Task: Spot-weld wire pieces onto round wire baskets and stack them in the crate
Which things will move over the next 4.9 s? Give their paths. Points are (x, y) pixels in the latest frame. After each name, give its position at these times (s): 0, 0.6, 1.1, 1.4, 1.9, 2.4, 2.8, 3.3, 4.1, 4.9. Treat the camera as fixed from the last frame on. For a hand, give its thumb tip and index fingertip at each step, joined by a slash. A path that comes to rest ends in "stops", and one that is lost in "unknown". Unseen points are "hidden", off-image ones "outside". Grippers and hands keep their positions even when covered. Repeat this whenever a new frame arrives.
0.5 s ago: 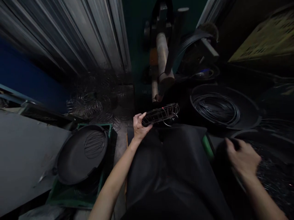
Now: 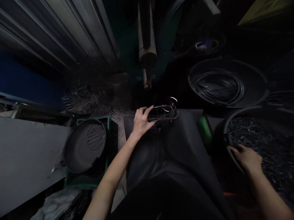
round wire basket: (160, 114) (161, 115) (159, 117) (159, 117) (155, 112) (152, 108) (150, 102) (149, 96) (146, 93) (152, 105)
short bent wire piece: hidden hidden (189, 128) (170, 124) (156, 112) (153, 108) (151, 102) (150, 96) (149, 94) hidden
left hand: (154, 121)/(152, 107) (151, 123)/(149, 108) (151, 125)/(151, 109) (148, 123)/(151, 110) (146, 118)/(152, 107) (144, 115)/(150, 104) (143, 109)/(147, 98) (142, 103)/(145, 93) (140, 98)/(145, 89) (149, 106)/(154, 100)

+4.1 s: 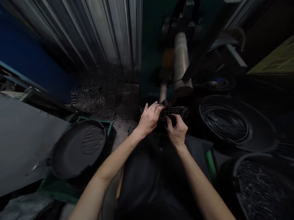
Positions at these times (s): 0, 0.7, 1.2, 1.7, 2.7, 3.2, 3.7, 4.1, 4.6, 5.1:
round wire basket: (164, 112) (166, 125) (170, 142) (171, 141) (168, 135) (163, 125) (163, 117) (164, 114) (162, 111) (163, 111)
short bent wire piece: hidden hidden hidden hidden (181, 141) (168, 126) (168, 118) (169, 115) stops
left hand: (156, 115)/(163, 108) (164, 125)/(169, 121) (170, 147)/(175, 132) (158, 145)/(158, 129) (158, 140)/(167, 127) (155, 132)/(164, 121) (155, 124)/(164, 113) (156, 120)/(163, 110) (156, 117)/(162, 108) (156, 118)/(160, 109)
right hand: (168, 117)/(167, 117) (195, 149)/(197, 143) (252, 187)/(251, 187) (243, 194)/(244, 198) (182, 144)/(181, 145) (170, 129)/(169, 129) (170, 121)/(169, 121) (169, 118)/(169, 118) (169, 116)/(168, 116) (170, 118)/(169, 116)

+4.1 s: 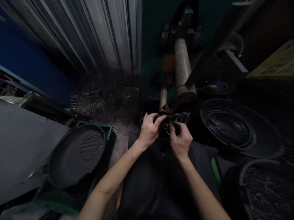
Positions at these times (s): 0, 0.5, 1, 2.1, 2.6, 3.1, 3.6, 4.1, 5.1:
round wire basket: (165, 119) (163, 117) (165, 117) (168, 149) (170, 143) (169, 139) (168, 130) (167, 123) (167, 117)
short bent wire piece: hidden hidden hidden hidden (193, 156) (171, 138) (169, 131) (168, 125) (169, 119)
left hand: (158, 126)/(164, 115) (157, 122)/(164, 113) (157, 123)/(161, 115) (161, 153)/(162, 138) (163, 148)/(164, 134) (162, 146)/(165, 132) (161, 137)/(164, 125) (161, 130)/(163, 118) (162, 122)/(164, 112)
right hand: (171, 124)/(170, 124) (170, 122)/(170, 122) (172, 124)/(171, 121) (272, 203)/(281, 216) (195, 165)/(194, 162) (172, 143)/(172, 144) (170, 134)/(171, 134) (170, 128)/(169, 128) (170, 123)/(169, 123)

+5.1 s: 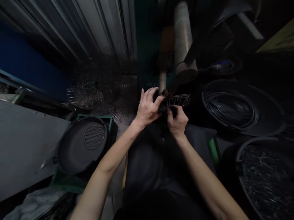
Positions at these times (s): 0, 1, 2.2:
round wire basket: (166, 102) (148, 141) (164, 149)
left hand: (161, 108)/(163, 98) (128, 157)/(129, 142) (125, 143)/(132, 132)
right hand: (169, 108)/(169, 108) (177, 131)/(175, 128) (191, 145)/(198, 142)

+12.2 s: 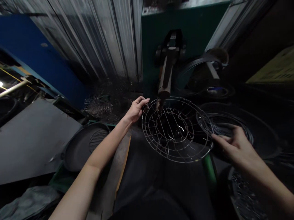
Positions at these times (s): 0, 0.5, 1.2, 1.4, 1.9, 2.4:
left hand: (151, 100)/(144, 103) (146, 100)/(141, 104) (146, 104)/(143, 106) stops
right hand: (208, 136)/(218, 126) (218, 122)/(229, 108) (241, 135)/(246, 129) (226, 133)/(216, 132) (223, 122)/(195, 130) (221, 120)/(196, 130)

